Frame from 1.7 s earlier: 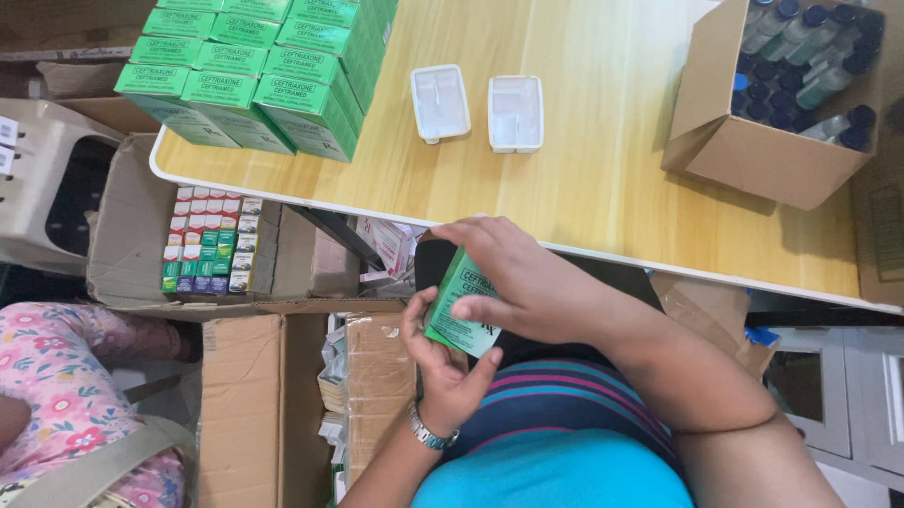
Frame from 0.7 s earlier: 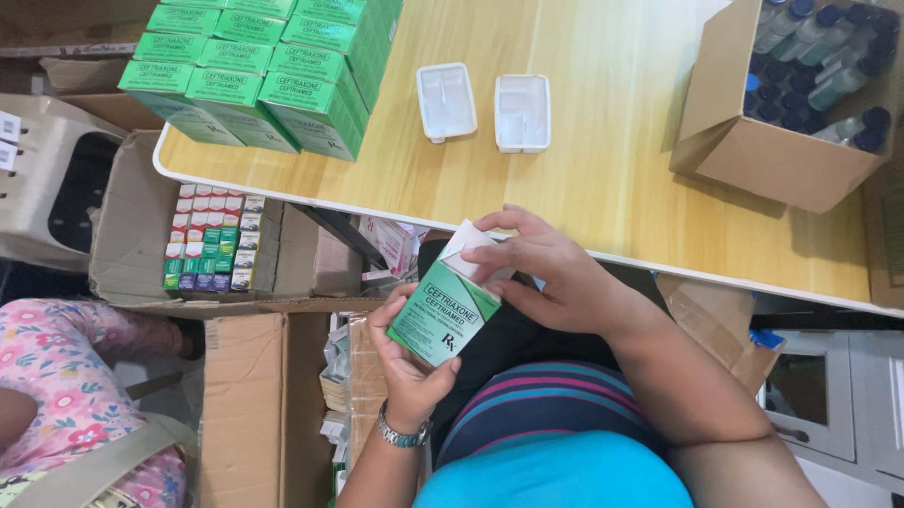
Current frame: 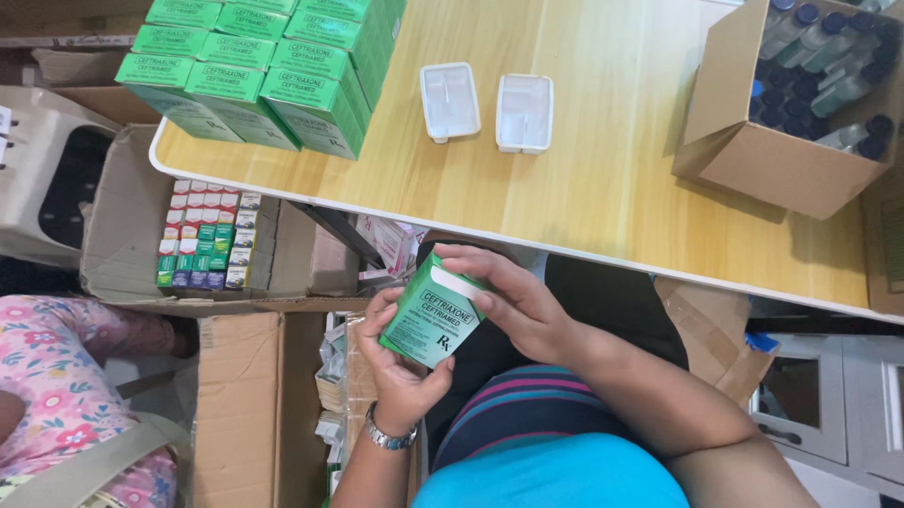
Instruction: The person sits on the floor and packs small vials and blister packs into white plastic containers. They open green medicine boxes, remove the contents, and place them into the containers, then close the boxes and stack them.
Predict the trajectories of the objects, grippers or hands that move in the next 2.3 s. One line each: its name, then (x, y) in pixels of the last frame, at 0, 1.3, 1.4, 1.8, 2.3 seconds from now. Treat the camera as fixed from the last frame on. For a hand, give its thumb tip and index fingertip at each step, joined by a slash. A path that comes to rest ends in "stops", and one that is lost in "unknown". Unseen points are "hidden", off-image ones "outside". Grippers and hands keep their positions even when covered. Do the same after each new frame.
green ceftriaxone medicine box: (434, 312) outside outside outside outside
left hand: (453, 358)/(390, 310) (406, 327)/(349, 309) (403, 329)/(351, 312) (408, 313)/(367, 301) (415, 308)/(375, 295)
right hand: (480, 297)/(449, 269) outside outside outside outside

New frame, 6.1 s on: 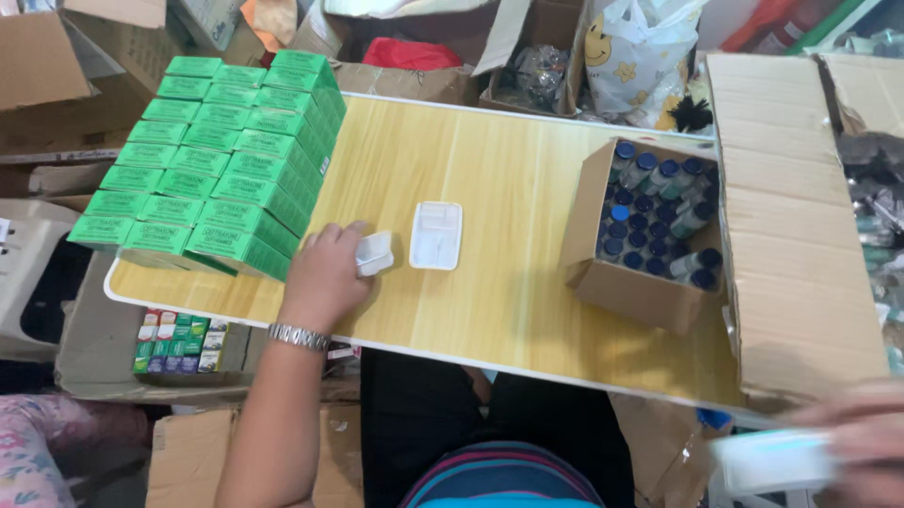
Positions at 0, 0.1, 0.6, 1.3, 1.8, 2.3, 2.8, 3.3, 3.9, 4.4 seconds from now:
white plastic tray: (371, 254) (370, 264) (447, 312) (456, 312) (454, 310) (455, 310) (458, 311) (473, 312) (493, 299) (480, 296)
small glass vial with green label: (774, 460) (588, 457) (457, 307) (445, 322) (442, 322) (442, 319) (445, 313) (459, 313) (480, 298) (468, 294)
small clear ampoule: hidden (682, 451) (502, 293) (458, 285) (453, 322) (460, 321) hidden hidden (508, 297) (495, 295)
left hand: (366, 272)/(363, 225) (374, 298)/(346, 255) (461, 357)/(410, 294) (481, 361)/(430, 309) (442, 350)/(439, 327) (441, 351)/(435, 326) (491, 364)/(474, 306) (501, 366)/(493, 313) (518, 347)/(516, 303) (519, 353)/(504, 297)
right hand: (793, 425)/(783, 384) (644, 463)/(627, 434) (472, 293)/(480, 290) (434, 301)/(453, 293) (470, 313)/(441, 316) (478, 337)/(449, 336) (647, 265)/(629, 243) (685, 268)/(684, 224) outside outside

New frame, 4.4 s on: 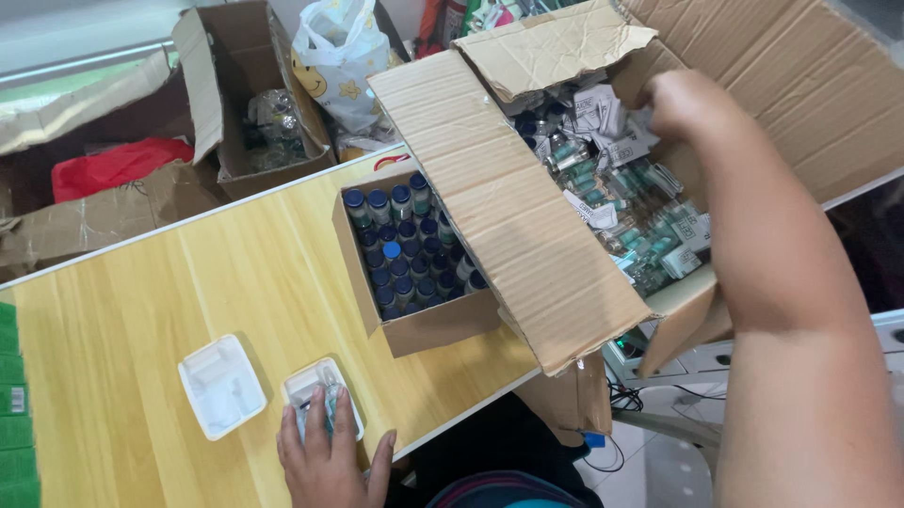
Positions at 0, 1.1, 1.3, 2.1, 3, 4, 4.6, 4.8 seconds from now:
folded white paper leaflet: hidden (334, 399) (308, 394) stops
left hand: (388, 435)/(341, 394) (358, 472)/(311, 434) outside outside outside outside outside outside
right hand: (656, 121)/(635, 103) (333, 409)/(327, 373) (308, 496)/(309, 484) outside outside outside outside outside

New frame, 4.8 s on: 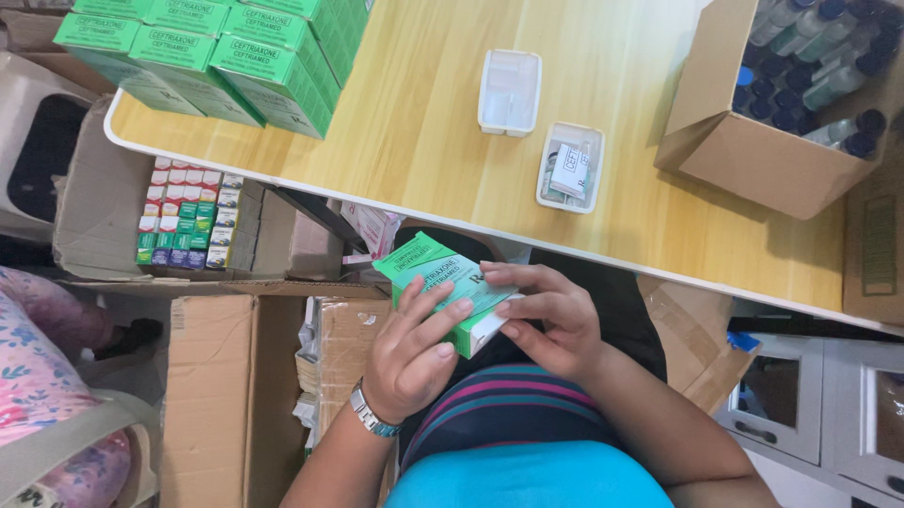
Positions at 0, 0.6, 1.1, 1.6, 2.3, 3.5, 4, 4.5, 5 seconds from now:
green ceftriaxone medicine box: (448, 292) (453, 296) (472, 303) (486, 294) (469, 294) (427, 260) (442, 251) (461, 265) (468, 269)
white plastic tray: (569, 168) (569, 168) (569, 168) (569, 168) (569, 168) (567, 174) (563, 168) (530, 170) (524, 186)
small glass vial with green label: (554, 174) (554, 174) (554, 174) (554, 174) (554, 174) hidden (538, 170) (503, 170) (497, 186)
folded white paper leaflet: (571, 168) (571, 168) (571, 168) (571, 168) (571, 168) (565, 174) (574, 156) (539, 159) (535, 177)
left hand: (460, 337)/(444, 347) (464, 344)/(451, 350) (479, 362)/(463, 367) (487, 360)/(491, 362) (483, 352)/(491, 360) (383, 275)/(394, 260) (432, 285)/(418, 254) (454, 306)/(430, 264) (459, 310)/(430, 266)
right hand: (504, 327)/(501, 315) (512, 341)/(516, 330) (519, 353)/(517, 328) (514, 348)/(539, 311) (507, 323)/(502, 305) (553, 169)/(583, 113) (557, 153)/(580, 133) (530, 148)/(562, 117) (531, 169)/(565, 140)

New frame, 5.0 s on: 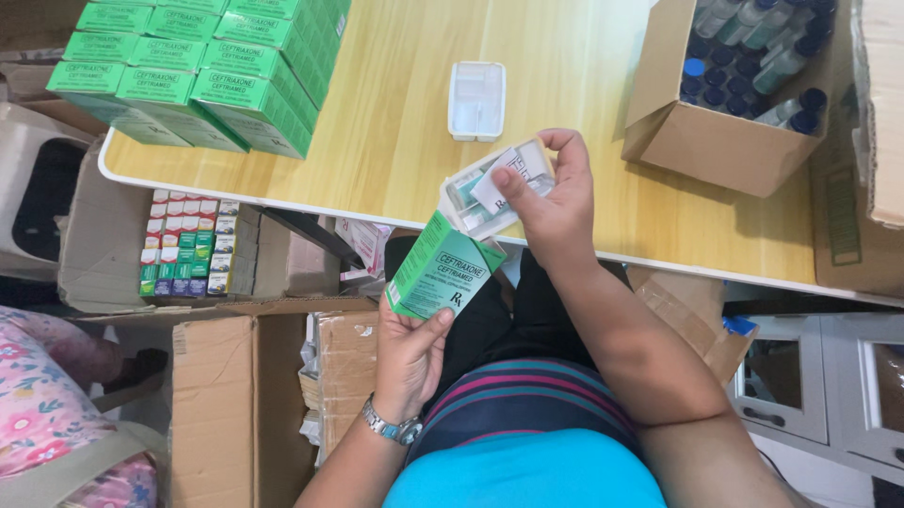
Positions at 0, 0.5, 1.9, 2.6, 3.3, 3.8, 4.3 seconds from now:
green ceftriaxone medicine box: (444, 271) (437, 271) (436, 271) (432, 270) (429, 269) (423, 274) (418, 278)
white plastic tray: (497, 189) (524, 189) (520, 210) (511, 215) (511, 222) (513, 237) (513, 242)
small glass vial with green label: (470, 190) (501, 187) (499, 211) (488, 216) (487, 217) (489, 237) (488, 246)
folded white paper leaflet: (506, 179) (534, 176) (531, 200) (522, 205) (524, 214) (527, 225) (526, 230)
left hand: (447, 313)/(417, 273) (434, 312)/(409, 270) (436, 313)/(412, 272) (436, 310)/(408, 276) (423, 311)/(398, 272) (405, 308)/(395, 276) (401, 315)/(384, 277)
right hand: (500, 172)/(531, 142) (532, 163)/(549, 140) (537, 182)/(543, 162) (530, 187)/(534, 167) (524, 200)/(547, 182) (523, 220)/(548, 191) (519, 225)/(541, 195)

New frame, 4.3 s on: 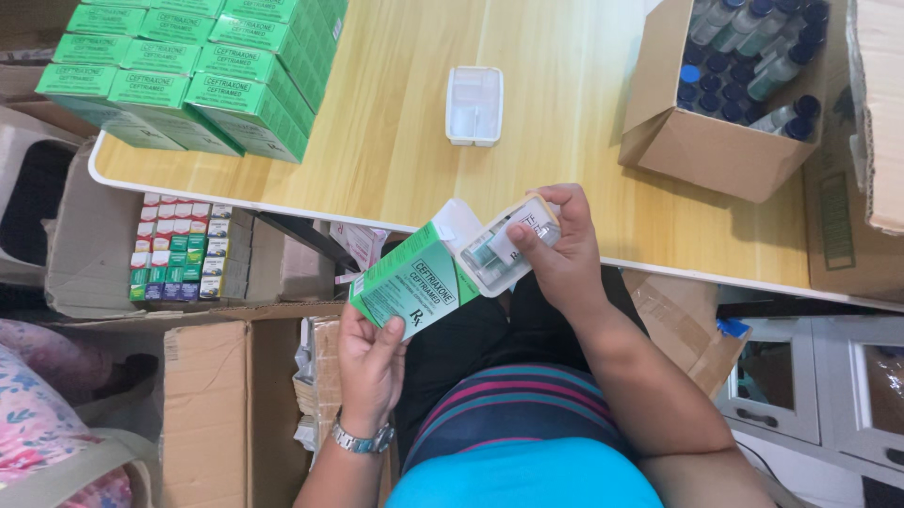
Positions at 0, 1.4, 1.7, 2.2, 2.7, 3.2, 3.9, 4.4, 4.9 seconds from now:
green ceftriaxone medicine box: (414, 282) (430, 288) (428, 293) (474, 181) (457, 186) (452, 190) (364, 213) (122, 159) (131, 161)
white plastic tray: (508, 246) (459, 244) (464, 215) (474, 166) hidden hidden hidden hidden hidden
folded white paper leaflet: (521, 233) (466, 245) hidden hidden hidden hidden hidden hidden hidden
left hand: (397, 319)/(380, 281) (422, 325)/(389, 281) (425, 329)/(388, 287) (465, 219)/(432, 169) (449, 210)/(423, 166) (454, 215)/(413, 156) (420, 218)/(347, 211) (211, 165)/(74, 145) (182, 177)/(3, 174)
right hand: (514, 228)/(535, 198) (469, 257)/(476, 213) (444, 311)/(455, 250) (487, 212)/(487, 171) (478, 158)/(491, 133) (456, 177)/(460, 164) (435, 245)/(435, 188) (447, 246)/(450, 202) (438, 248)/(436, 214)

